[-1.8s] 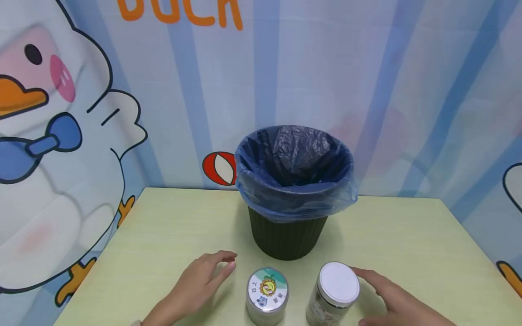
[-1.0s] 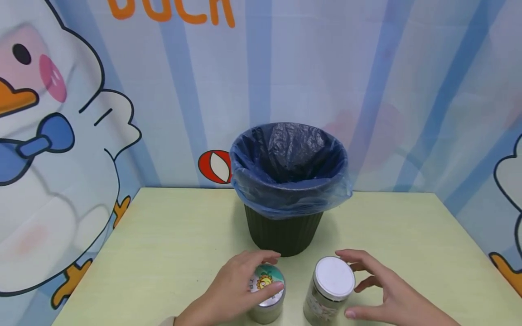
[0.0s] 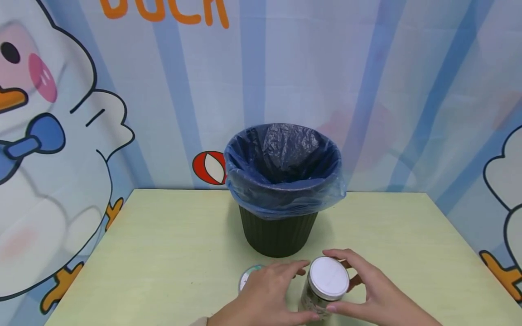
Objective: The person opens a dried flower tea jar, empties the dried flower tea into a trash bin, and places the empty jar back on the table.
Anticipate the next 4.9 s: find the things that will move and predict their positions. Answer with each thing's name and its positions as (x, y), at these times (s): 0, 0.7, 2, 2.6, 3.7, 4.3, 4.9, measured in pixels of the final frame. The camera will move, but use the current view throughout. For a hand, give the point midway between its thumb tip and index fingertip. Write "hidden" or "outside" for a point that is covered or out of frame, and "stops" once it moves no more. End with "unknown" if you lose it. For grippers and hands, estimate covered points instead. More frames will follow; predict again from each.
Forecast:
clear plastic tea jar: (321, 299) (320, 297) (325, 299) (322, 300) (319, 309) stops
round white jar lid: (329, 277) (328, 278) (339, 281) (340, 283) (343, 302) (339, 296) (346, 298)
left hand: (310, 278) (321, 274) (327, 279) (323, 282) (319, 293) (322, 288) (328, 290)
right hand: (319, 266) (316, 267) (320, 270) (321, 270) (326, 287) (322, 287) (330, 306)

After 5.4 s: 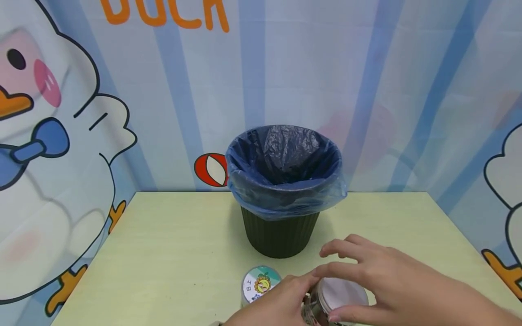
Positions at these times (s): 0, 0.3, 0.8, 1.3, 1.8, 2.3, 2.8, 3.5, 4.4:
right hand: (317, 285) (321, 299) (317, 298) (322, 307) (319, 298) (323, 315) (320, 313) (318, 299) (319, 307)

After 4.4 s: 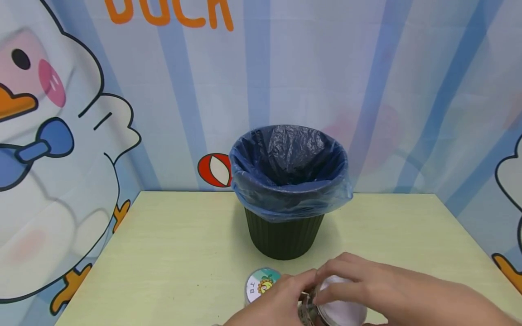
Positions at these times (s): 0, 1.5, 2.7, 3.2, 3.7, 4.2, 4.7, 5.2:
clear plastic tea jar: (317, 311) (320, 312) (329, 309) (334, 302) (330, 295) (324, 288) (316, 281) (305, 267)
round white jar lid: (343, 302) (346, 301) (354, 295) (365, 284) (373, 272) (382, 267) (369, 285) (362, 300)
left hand: (325, 293) (329, 292) (334, 291) (335, 290) (332, 285) (327, 280) (319, 272) (309, 261)
right hand: (325, 313) (327, 296) (338, 307) (349, 293) (354, 273) (358, 264) (347, 280) (339, 292)

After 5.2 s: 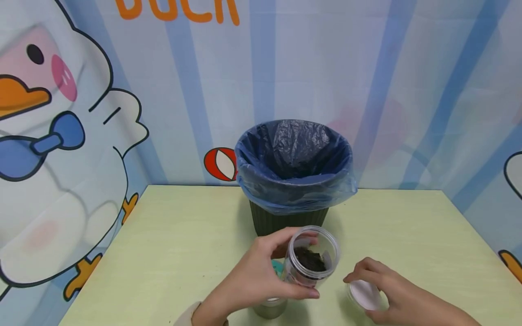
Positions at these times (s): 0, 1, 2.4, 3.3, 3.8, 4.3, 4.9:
clear plastic tea jar: (308, 260) (254, 222) (225, 199) (216, 187) (215, 181) (217, 174) (219, 167)
left hand: (312, 254) (257, 209) (231, 189) (221, 177) (222, 173) (226, 168) (228, 162)
right hand: (342, 287) (344, 296) (343, 298) (347, 240) (351, 210) (358, 172) (348, 151)

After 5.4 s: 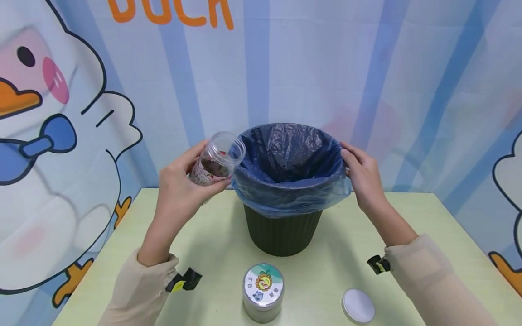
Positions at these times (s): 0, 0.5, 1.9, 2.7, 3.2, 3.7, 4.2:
clear plastic tea jar: (214, 163) (216, 151) (220, 137) (226, 134) (226, 134) (227, 134) (229, 129)
left hand: (223, 162) (224, 150) (241, 136) (246, 133) (246, 132) (249, 135) (251, 130)

